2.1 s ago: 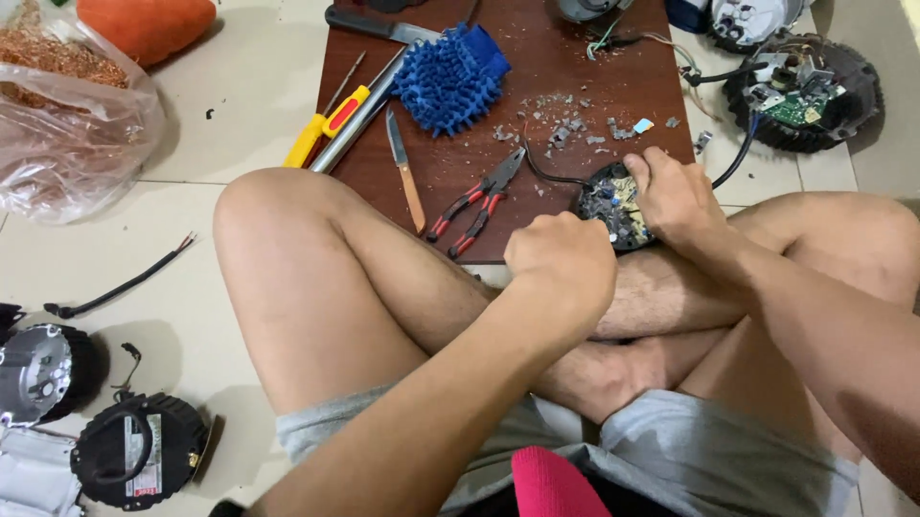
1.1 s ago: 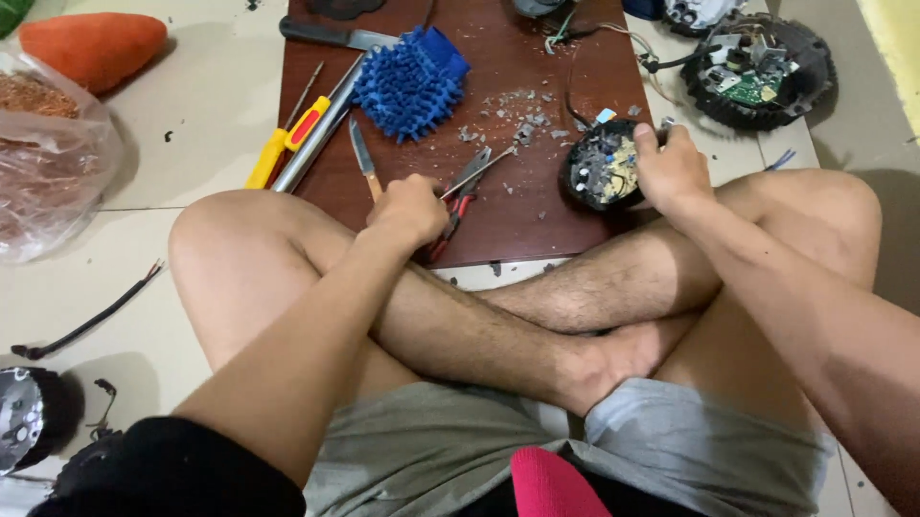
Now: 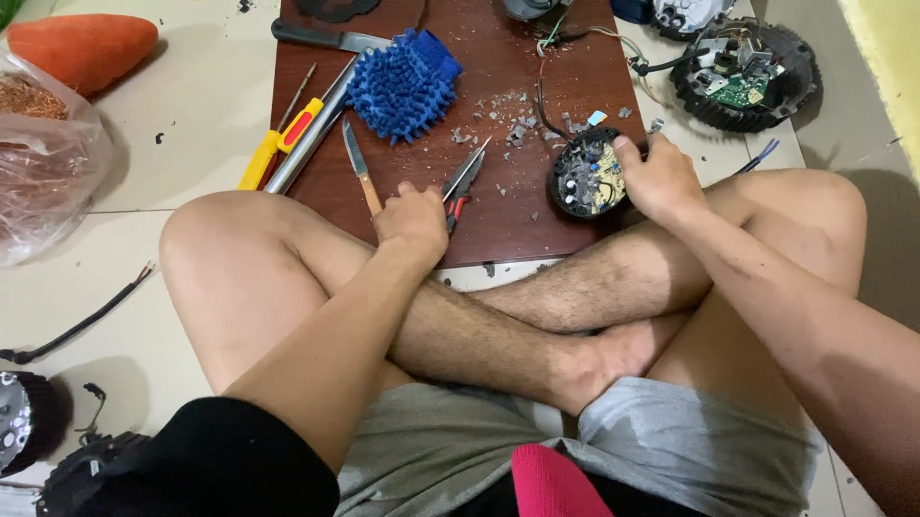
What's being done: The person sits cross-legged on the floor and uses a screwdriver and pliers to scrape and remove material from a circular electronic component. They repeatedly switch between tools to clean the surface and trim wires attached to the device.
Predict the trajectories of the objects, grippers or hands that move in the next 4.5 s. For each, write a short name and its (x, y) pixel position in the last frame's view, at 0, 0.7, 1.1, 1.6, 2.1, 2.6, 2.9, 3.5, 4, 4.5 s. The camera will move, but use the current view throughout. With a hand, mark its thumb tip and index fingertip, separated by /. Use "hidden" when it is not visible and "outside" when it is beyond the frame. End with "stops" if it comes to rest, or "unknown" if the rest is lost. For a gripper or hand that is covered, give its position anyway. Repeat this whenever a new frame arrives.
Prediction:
round black electronic component with wires: (592, 174) (588, 183) (582, 196) (588, 190) (587, 190) (587, 177) (579, 177) (587, 182) (587, 182) (587, 172)
red and black pliers: (459, 194) (457, 195) (481, 209) (528, 223) (529, 256) (539, 260) (521, 213) (456, 202) (454, 212) (454, 212)
blue-handled screwdriver: (453, 185) (403, 180) (405, 190) (405, 190) (405, 190) (405, 190) (405, 190) (405, 190) (407, 179) (520, 237)
left hand: (431, 227)/(426, 206) (463, 236)/(426, 202) (464, 211)/(455, 197) (511, 242)/(496, 240) (556, 248)/(532, 265) (549, 257)/(560, 274) (517, 235)/(504, 236) (451, 217)/(437, 211) (413, 206)/(396, 198) (505, 249)/(520, 243)
right hand: (622, 140)/(639, 153) (622, 154)/(626, 156) (600, 160)/(610, 162) (619, 145)/(620, 159) (603, 151)/(613, 156) (623, 136)/(629, 150) (587, 178)/(584, 140) (755, 44)/(811, 47) (603, 181)/(616, 153) (591, 164)/(609, 127)

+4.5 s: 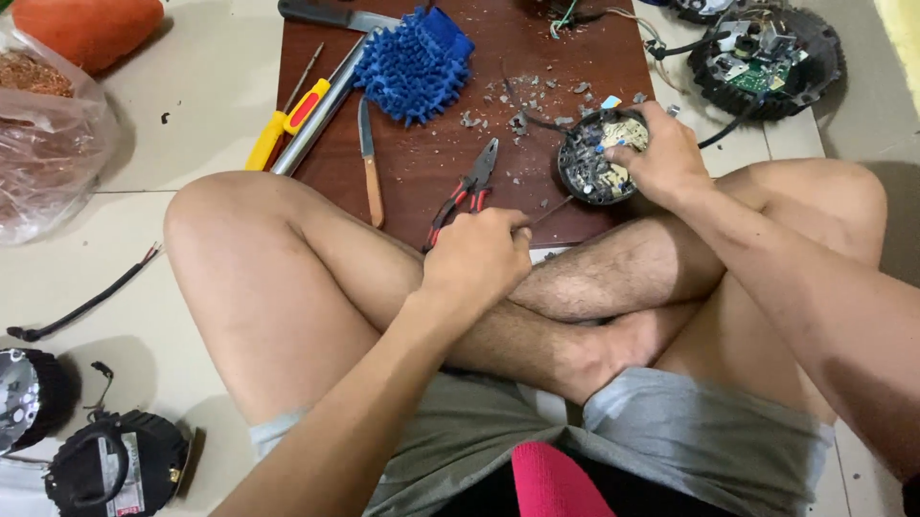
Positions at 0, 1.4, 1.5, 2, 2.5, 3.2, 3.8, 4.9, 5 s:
round black electronic component with wires: (602, 158) (595, 174) (594, 175) (596, 173) (601, 164) (624, 91) (602, 174) (593, 188) (594, 186)
blue-handled screwdriver: (535, 220) (567, 233) (565, 225) (557, 233) (513, 207) (519, 218) (554, 226) (590, 246) (592, 244)
left hand: (516, 235)/(532, 230) (554, 276)/(562, 239) (559, 253)/(564, 243) (540, 267)/(554, 253) (504, 221)/(512, 212) (514, 235)/(516, 223) (537, 239)/(548, 240) (576, 312)/(573, 309) (597, 334)/(582, 318)
right hand: (606, 150)/(626, 112) (611, 141)/(631, 148) (609, 138)/(627, 146) (611, 140)/(627, 149) (611, 156)/(637, 146) (625, 122)/(659, 84) (625, 133)/(620, 135) (597, 140)/(603, 154) (599, 139)/(607, 153)

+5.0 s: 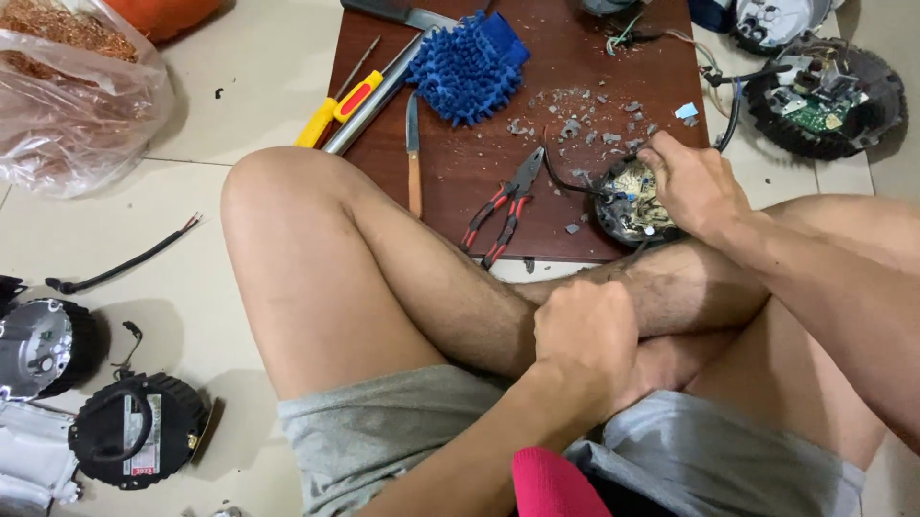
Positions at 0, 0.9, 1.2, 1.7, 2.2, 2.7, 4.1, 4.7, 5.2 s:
round black electronic component with wires: (637, 200) (663, 170) (661, 174) (653, 183) (657, 183) (668, 175) (644, 188) (632, 201) (633, 205)
red and black pliers: (507, 201) (526, 181) (529, 197) (569, 204) (601, 223) (605, 230) (585, 215) (565, 197) (572, 191)
blue-handled screwdriver: (634, 256) (463, 171) stops
left hand: (633, 345)/(616, 328) (517, 203)/(501, 192) (506, 211)/(494, 192) (539, 226)/(548, 191) (586, 226)/(569, 220) (605, 260)/(609, 260) (571, 221)/(572, 205) (548, 207)/(574, 179) (561, 214)/(592, 185)
right hand: (645, 154)/(651, 169) (708, 135)/(713, 143) (699, 138)/(704, 142) (685, 143)/(692, 160) (690, 140)/(699, 159) (709, 132)/(717, 147) (673, 144)/(682, 152) (655, 154)/(662, 171) (646, 156)/(653, 174)

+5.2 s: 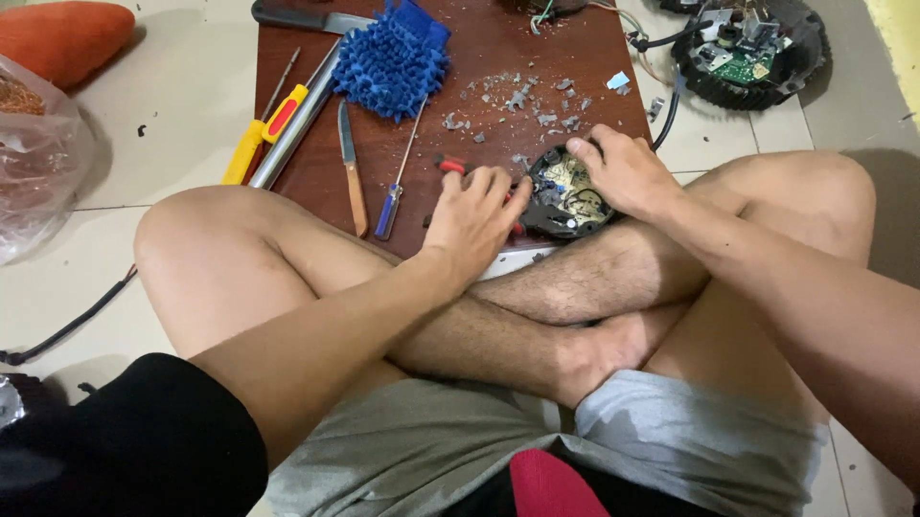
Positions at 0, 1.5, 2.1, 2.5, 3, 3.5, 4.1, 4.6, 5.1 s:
round black electronic component with wires: (571, 191) (575, 166) (575, 172) (582, 171) (580, 169) (592, 163) (571, 182) (595, 169) (574, 180)
red and black pliers: (496, 191) (535, 231) (526, 220) (463, 213) (411, 201) stops
blue-handled screwdriver: (398, 181) (398, 181) (398, 181) (398, 181) (406, 153) (470, 197) (514, 216) (555, 234) (533, 234)
left hand: (498, 212)/(524, 178) (559, 217)/(565, 229) (525, 242)/(522, 250) (483, 208)/(481, 222) (430, 185)/(397, 171) (451, 198)/(446, 199) (518, 240)/(514, 244) (534, 268)/(545, 262) (509, 247)/(507, 243)
right hand: (573, 141)/(586, 157) (609, 118)/(618, 135) (588, 183)/(570, 150) (702, 66)/(687, 83) (590, 168)/(630, 138) (612, 154)/(619, 117) (583, 169)/(574, 129) (605, 158)/(604, 123) (584, 167)/(588, 133)

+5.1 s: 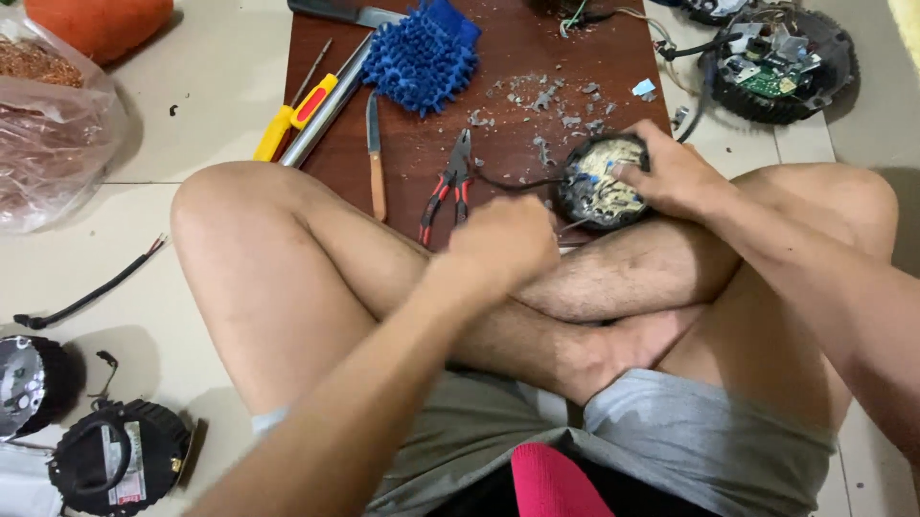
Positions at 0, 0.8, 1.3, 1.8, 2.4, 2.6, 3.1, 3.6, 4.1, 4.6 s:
round black electronic component with wires: (605, 181) (594, 190) (605, 189) (595, 189) (593, 193) (595, 186) (594, 188) (596, 171) (598, 175) (593, 194)
blue-handled screwdriver: (563, 230) (539, 222) (575, 255) (548, 244) (582, 267) (584, 265) (568, 246) (552, 245) hidden hidden
left hand: (538, 242)/(534, 240) (524, 242)/(530, 248) (556, 295)/(554, 293) (530, 254)/(540, 255) (589, 327)/(583, 319) (588, 306)/(585, 278) (547, 260)/(560, 262) (537, 274)/(547, 270) (561, 250)/(559, 251) (532, 205)/(537, 227)
right hand: (612, 170)/(618, 138) (598, 180)/(601, 145) (611, 182)/(624, 154) (600, 175)/(607, 142) (599, 181)/(621, 156) (603, 180)/(635, 146) (598, 181)/(628, 156) (610, 162)/(645, 143) (610, 164)/(616, 131) (571, 153)/(586, 154)

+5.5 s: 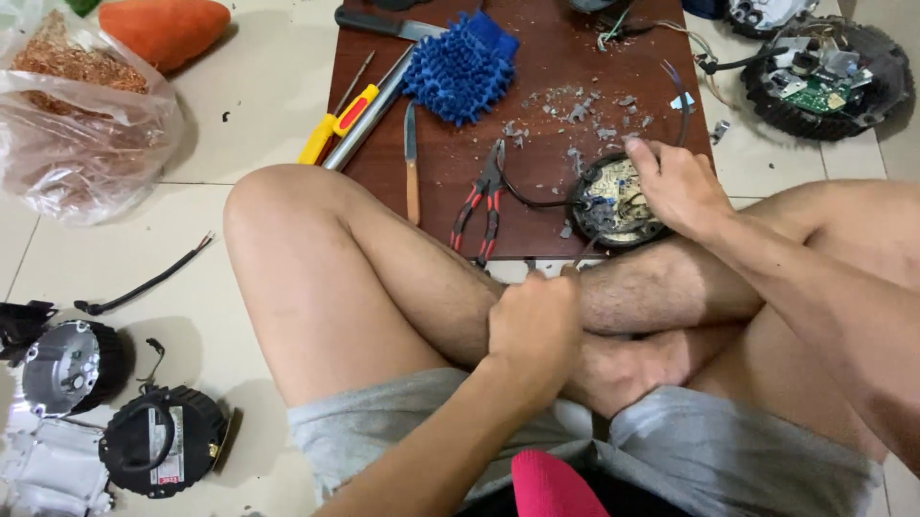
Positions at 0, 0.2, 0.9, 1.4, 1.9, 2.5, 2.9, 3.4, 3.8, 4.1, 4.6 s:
round black electronic component with wires: (618, 201) (617, 195) (622, 190) (631, 185) (636, 184) (634, 187) (640, 187) (631, 183) (635, 179) (638, 179) (626, 198)
blue-handled screwdriver: (578, 261) (567, 258) (564, 244) (565, 239) (567, 242) (586, 249) (592, 248) (583, 249) (559, 242) (558, 224) (555, 230)
gray scrap fragment: hidden (631, 208) hidden hidden (665, 37) stops
left hand: (557, 309)/(563, 284) (553, 288)/(566, 274) (545, 261)/(558, 255) (549, 251)/(545, 239) (553, 256)/(552, 248) (572, 262)/(581, 248) (578, 268)/(583, 253) (571, 261)/(582, 248) (556, 259)/(567, 239) (542, 243)/(560, 230) (534, 239)/(542, 231)
right hand: (633, 144)/(640, 160) (632, 139)/(635, 158) (628, 228)/(619, 192) (620, 222)/(628, 193) (687, 71)/(722, 37) (667, 178)/(671, 151) (654, 210)/(683, 208) (654, 185)/(665, 183) (664, 182)/(679, 150) (673, 159)/(677, 142) (643, 168)/(645, 154)

